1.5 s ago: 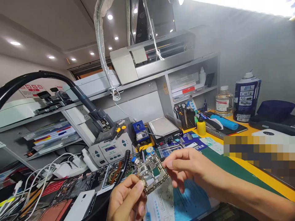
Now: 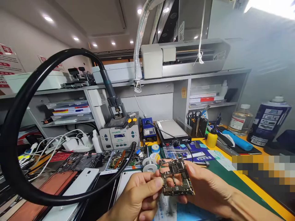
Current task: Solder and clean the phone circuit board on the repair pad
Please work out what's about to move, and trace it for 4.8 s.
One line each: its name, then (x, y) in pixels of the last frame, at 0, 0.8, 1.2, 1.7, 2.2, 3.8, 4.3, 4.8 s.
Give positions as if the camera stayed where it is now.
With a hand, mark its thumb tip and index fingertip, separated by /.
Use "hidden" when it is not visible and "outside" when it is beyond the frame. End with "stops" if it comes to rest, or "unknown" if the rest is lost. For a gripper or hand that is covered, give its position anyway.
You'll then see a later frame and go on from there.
phone circuit board: (177, 177) (173, 195) (173, 197) (173, 197) (180, 179) (175, 187) (178, 187) (178, 187)
left hand: (165, 178)/(157, 191) (159, 177)/(160, 171) (156, 177)/(162, 173) (156, 177)/(162, 175) (148, 167)/(152, 163) (150, 169)/(152, 164) (153, 176)/(155, 168) (175, 204)/(175, 170)
right hand: (183, 165)/(167, 171) (184, 210)/(160, 169) (186, 215)/(161, 170) (185, 218)/(161, 171) (183, 195)/(169, 164) (178, 204)/(170, 178) (189, 184)/(181, 157) (245, 220)/(243, 219)

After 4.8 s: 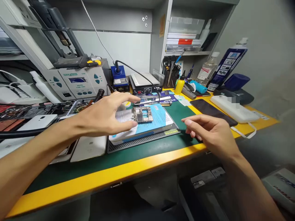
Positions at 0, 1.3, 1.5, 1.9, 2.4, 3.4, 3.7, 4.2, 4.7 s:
left hand: (135, 122)/(139, 101) (151, 114)/(149, 96) (151, 111)/(150, 97) (152, 113)/(149, 96) (153, 124)/(148, 99) (148, 123)/(148, 100) (150, 120)/(147, 98) (145, 122)/(142, 100) (135, 124)/(140, 99)
right hand: (184, 119)/(184, 122) (188, 126)/(187, 128) (189, 126)/(188, 129) (189, 126)/(187, 128) (189, 128)/(187, 128) (188, 126)/(188, 128) (187, 126)/(188, 129) (187, 126)/(187, 127) (188, 125)/(185, 127)

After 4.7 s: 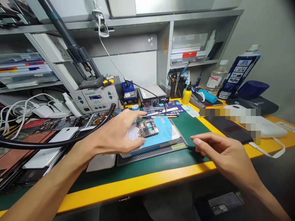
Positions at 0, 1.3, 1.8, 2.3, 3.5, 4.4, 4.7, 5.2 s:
white solder wire spool: (127, 120) (127, 120) (127, 120) (127, 120) (129, 120) (124, 109) (124, 108) (131, 108)
left hand: (142, 138)/(146, 115) (107, 117)/(112, 122) (106, 106)/(112, 104) (111, 108)/(115, 104) (123, 116)/(127, 111) (117, 112)/(121, 99) (111, 105)/(114, 95) (120, 104)/(122, 100)
right hand: (194, 141)/(192, 142) (185, 127)/(193, 145) (179, 65)/(183, 86) (172, 89)/(172, 99) (166, 91)/(174, 105) (140, 99)/(139, 104) (133, 99)/(131, 101) (128, 104)/(130, 103)

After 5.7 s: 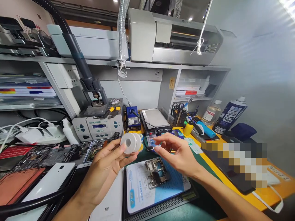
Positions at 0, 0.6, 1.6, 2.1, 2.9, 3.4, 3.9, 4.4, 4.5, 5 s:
white solder wire spool: (130, 144) (139, 151) (135, 150) (134, 149) (133, 149) stops
left hand: (127, 144)/(130, 140) (136, 150)/(139, 145) unknown
right hand: (155, 147)/(152, 141) (153, 158)/(150, 150) (161, 147)/(159, 151) (156, 143)/(157, 150) (157, 146)/(157, 151) (154, 152)/(154, 151) (151, 157)/(147, 154) (153, 155)/(151, 157) (154, 154)/(152, 156) (159, 149)/(160, 154)

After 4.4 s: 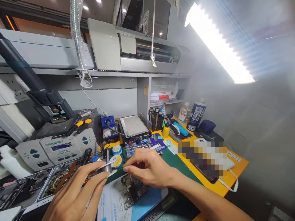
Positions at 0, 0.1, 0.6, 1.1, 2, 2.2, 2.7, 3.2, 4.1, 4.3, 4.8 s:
yellow squeeze bottle with needle tip: (166, 131) (166, 131) (166, 131) (166, 131) (166, 131) (166, 131) (166, 132) (166, 129) (155, 151) (157, 158) (155, 168)
right hand: (125, 169)/(123, 172) (126, 168)/(125, 171) (132, 161)/(134, 165) (131, 168)/(132, 173) (158, 121)/(163, 132) (180, 112)/(179, 114) (166, 128)/(167, 126) (165, 126)/(163, 125) (163, 157)/(155, 147) (165, 168)/(156, 156) (161, 179)/(153, 168)

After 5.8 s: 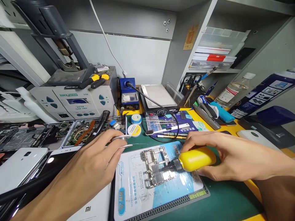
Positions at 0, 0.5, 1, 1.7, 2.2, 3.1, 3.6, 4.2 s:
yellow squeeze bottle with needle tip: (195, 160) (196, 160) (196, 160) (198, 160) (199, 162) (201, 162) (202, 161) (199, 161)

